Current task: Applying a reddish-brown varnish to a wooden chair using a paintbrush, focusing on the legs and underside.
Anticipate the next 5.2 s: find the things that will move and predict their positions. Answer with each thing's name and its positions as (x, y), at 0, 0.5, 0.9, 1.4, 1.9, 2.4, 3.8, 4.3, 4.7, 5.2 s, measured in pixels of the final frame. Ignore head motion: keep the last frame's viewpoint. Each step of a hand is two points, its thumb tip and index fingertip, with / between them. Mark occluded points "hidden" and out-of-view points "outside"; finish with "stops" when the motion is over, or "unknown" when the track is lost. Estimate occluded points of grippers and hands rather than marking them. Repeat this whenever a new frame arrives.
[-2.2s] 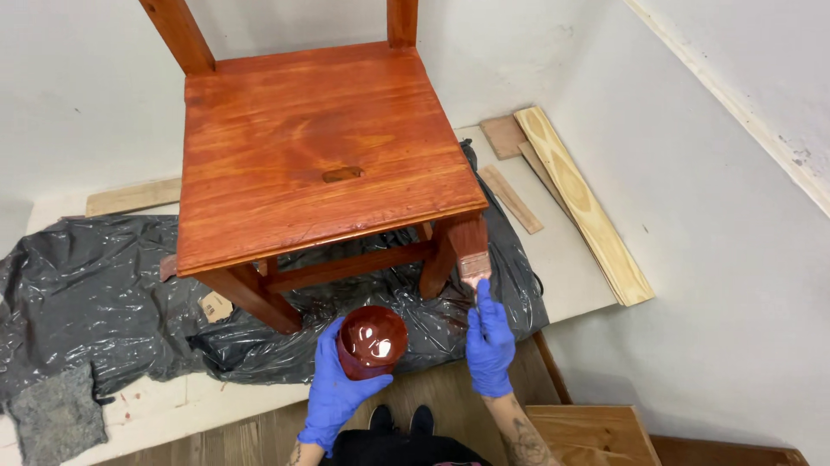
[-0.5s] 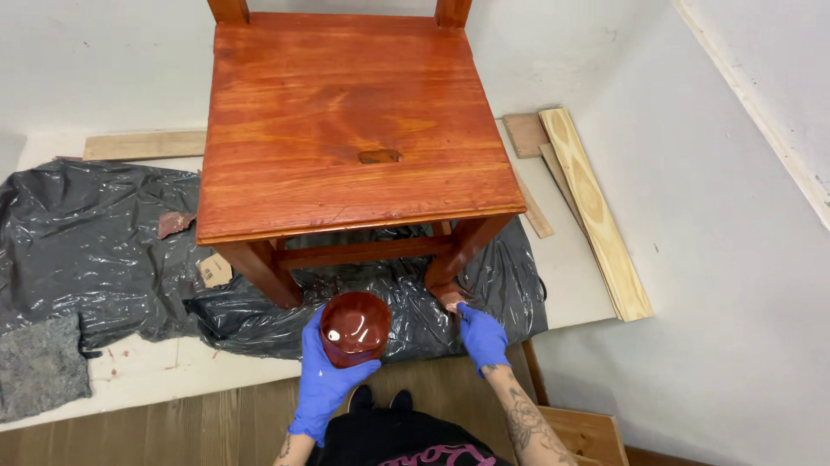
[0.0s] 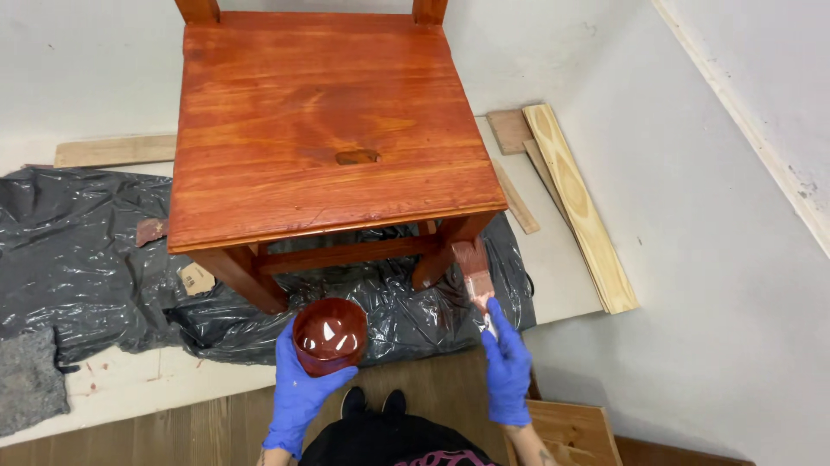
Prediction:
small round varnish container: (329, 335) (298, 347) (312, 347) (320, 342) (313, 338) (341, 361) (298, 380) (295, 379) (271, 401) (123, 390)
paintbrush with white and black handle: (480, 287) (436, 309) (446, 302) (508, 266) (573, 284) (507, 297) (317, 258) (309, 244) (357, 284) (275, 315)
left hand: (353, 371)/(300, 317) (328, 382)/(269, 333) (340, 384)/(288, 327) (345, 380)/(295, 324) (338, 376)/(287, 319) (357, 401)/(317, 335) (335, 406)/(264, 368) (333, 405)/(261, 370) (317, 417)/(243, 389) (174, 407)/(78, 379)
right hand: (481, 331)/(489, 303) (442, 339)/(445, 315) (456, 333)/(455, 309) (513, 321)/(519, 285) (553, 336)/(582, 306) (499, 349)/(527, 314) (352, 263)/(331, 245) (347, 260)/(341, 240) (386, 316)/(374, 284) (285, 363)/(290, 327)

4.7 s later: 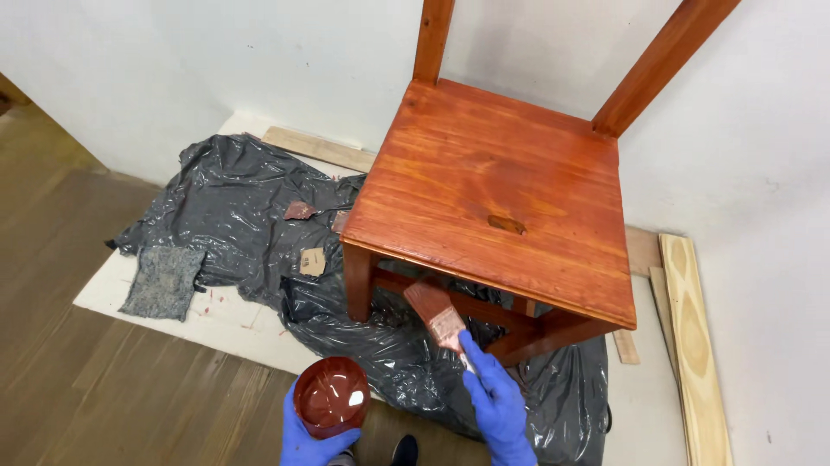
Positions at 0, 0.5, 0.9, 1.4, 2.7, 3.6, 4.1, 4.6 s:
small round varnish container: (331, 396) (238, 326) (194, 324) (227, 329) (296, 398) (346, 390) (394, 384) (402, 399)
paintbrush with white and black handle: (449, 330) (372, 323) (357, 333) (393, 387) (400, 326) (438, 382) (488, 465) outside
left hand: (361, 432)/(313, 373) (263, 359)/(215, 302) (210, 362)/(173, 301) (239, 370)/(211, 305) (328, 426)/(277, 370) (364, 431)/(325, 366) (398, 428)/(382, 347) (403, 442)/(392, 349)
right hand: (463, 372)/(464, 337) (362, 368)/(379, 339) (346, 368)/(360, 342) (379, 416)/(398, 405) (411, 329)/(415, 333) (441, 420)/(442, 399) outside outside

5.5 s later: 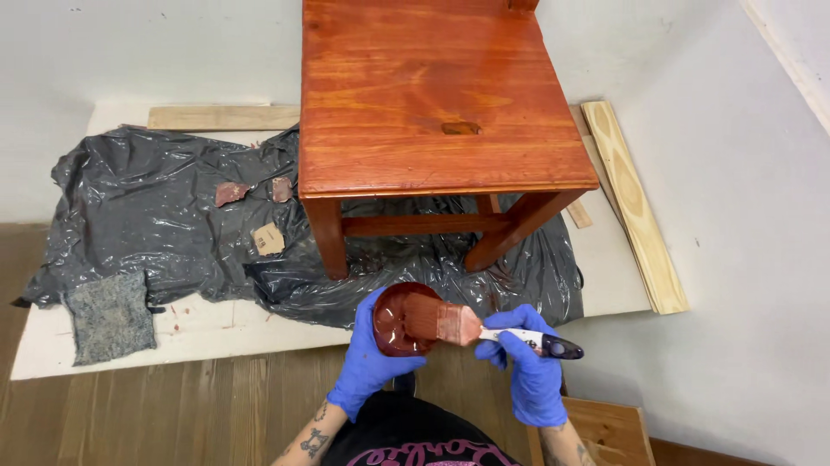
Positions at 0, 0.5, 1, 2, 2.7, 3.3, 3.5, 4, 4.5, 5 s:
small round varnish container: (405, 320) (405, 315) (397, 315) (366, 320) (377, 318) (363, 325) (360, 324) (310, 342) (322, 336) (315, 343)
paintbrush with white and black handle: (472, 329) (489, 326) (477, 241) (427, 215) (542, 225) (530, 295) (513, 278) (383, 271) (423, 294) (399, 287)
left hand: (422, 357)/(384, 292) (422, 353)/(387, 288) (411, 355)/(374, 289) (386, 358)/(344, 295) (394, 356)/(355, 293) (386, 358)/(344, 301) (381, 358)/(339, 300) (339, 376)/(287, 322) (348, 371)/(297, 314) (345, 377)/(290, 322)
right hand: (492, 336)/(484, 326) (537, 329)/(515, 326) (533, 253)/(500, 243) (469, 209)/(451, 213) (551, 228)/(547, 231) (526, 303)/(530, 298) (504, 290)/(512, 286) (393, 285)/(390, 276) (426, 329)/(421, 314) (406, 327)/(409, 305)

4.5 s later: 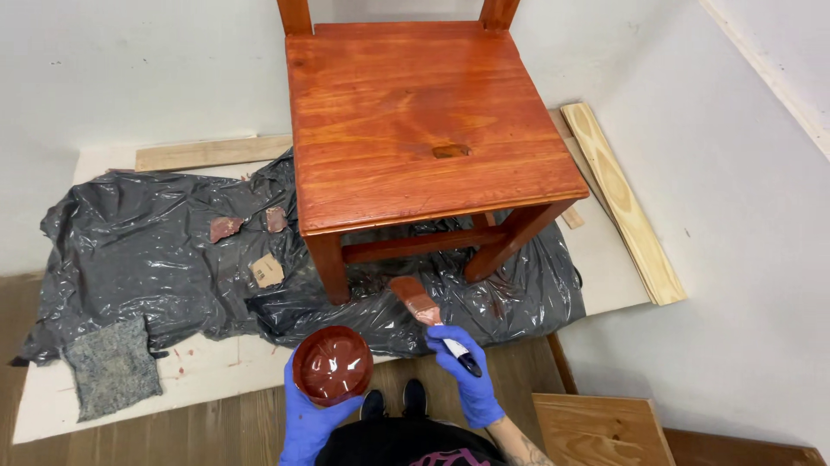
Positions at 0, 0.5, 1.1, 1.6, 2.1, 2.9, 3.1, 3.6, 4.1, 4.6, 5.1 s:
small round varnish container: (332, 366) (325, 374) (343, 363) (370, 345) (364, 346) (375, 343) (377, 347) (357, 348) (348, 356) (354, 350) (367, 344)
paintbrush with white and black handle: (429, 316) (404, 309) (436, 290) (469, 299) (475, 295) (485, 283) (466, 316) (489, 339) (495, 244) (471, 269) (524, 246)
left hand: (361, 400)/(305, 347) (359, 406)/(298, 356) (373, 398)/(319, 344) (393, 383)/(346, 323) (388, 382)/(341, 324) (398, 381)/(352, 317) (397, 385)/(354, 321) (380, 387)/(335, 326) (374, 392)/(324, 334) (381, 384)/(330, 330) (392, 378)/(344, 322)
right hand: (436, 351)/(429, 336) (414, 348)/(415, 325) (440, 309)/(434, 311) (481, 311)/(464, 311) (473, 308)/(468, 309) (488, 299)/(476, 300) (470, 330)/(465, 329) (479, 362)/(481, 343) (487, 272)/(476, 264) (466, 297)/(456, 292) (520, 277)/(500, 267)

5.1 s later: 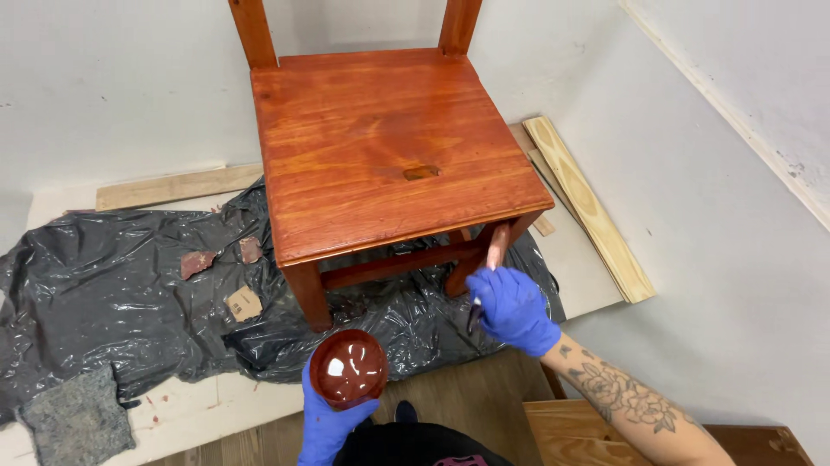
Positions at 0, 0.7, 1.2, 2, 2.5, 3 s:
paintbrush with white and black handle: (494, 258) (492, 253) (503, 286) (491, 277) (485, 248) (459, 345)
right hand: (493, 288)/(473, 280) (500, 283)/(479, 289) (500, 304)/(494, 308) (468, 300)/(475, 290) (476, 267)/(464, 271) (440, 361)/(438, 363)

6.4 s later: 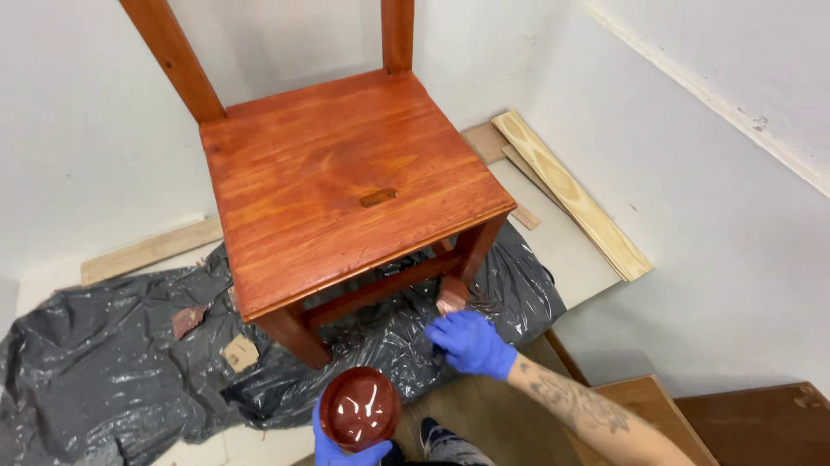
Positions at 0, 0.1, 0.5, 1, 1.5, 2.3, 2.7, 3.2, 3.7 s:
small round varnish container: hidden (369, 405) (419, 362) (542, 304) (525, 273) (526, 277) (526, 277) hidden hidden
paintbrush with white and black handle: (449, 307) (463, 320) (548, 301) (620, 236) (528, 256) (513, 256) stops
right hand: (440, 337)/(432, 338) (457, 345)/(441, 340) (545, 297)/(548, 302) (666, 238)/(648, 236) (558, 270)/(546, 258) (549, 220)/(541, 211) (545, 124)/(532, 115) (472, 12)/(452, 10) outside

